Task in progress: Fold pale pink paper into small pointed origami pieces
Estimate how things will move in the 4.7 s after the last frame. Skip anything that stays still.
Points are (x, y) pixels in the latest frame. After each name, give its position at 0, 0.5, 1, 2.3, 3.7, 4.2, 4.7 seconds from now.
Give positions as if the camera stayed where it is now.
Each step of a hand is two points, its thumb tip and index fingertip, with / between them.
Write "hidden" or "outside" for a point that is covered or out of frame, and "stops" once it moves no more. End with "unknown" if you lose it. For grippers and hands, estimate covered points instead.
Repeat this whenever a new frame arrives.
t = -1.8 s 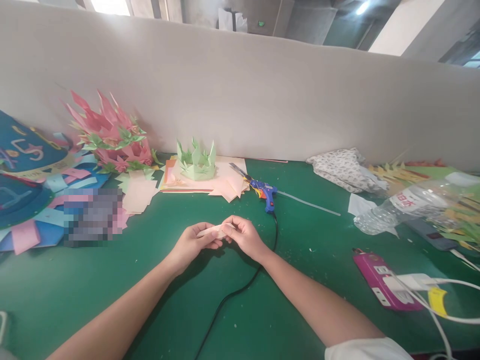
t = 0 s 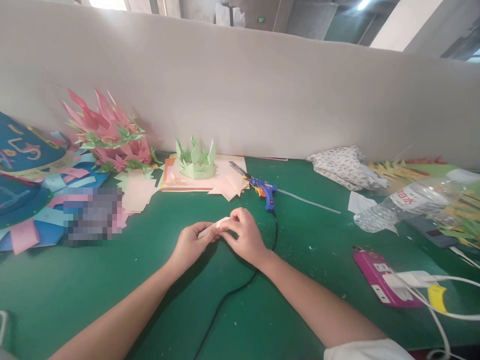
small folded pale pink paper: (216, 226) (215, 222) (214, 228) (214, 231) (217, 233) (216, 238) (217, 223)
left hand: (217, 227)/(220, 229) (216, 223)/(218, 222) (219, 225)/(220, 228) (219, 230)/(216, 235) (218, 228)/(215, 237) (221, 228)/(221, 238) (220, 229)/(219, 224)
right hand: (223, 228)/(220, 229) (220, 229)/(224, 220) (218, 232)/(222, 234) (219, 235)/(218, 238) (219, 232)/(225, 241) (222, 229)/(226, 242) (224, 224)/(223, 230)

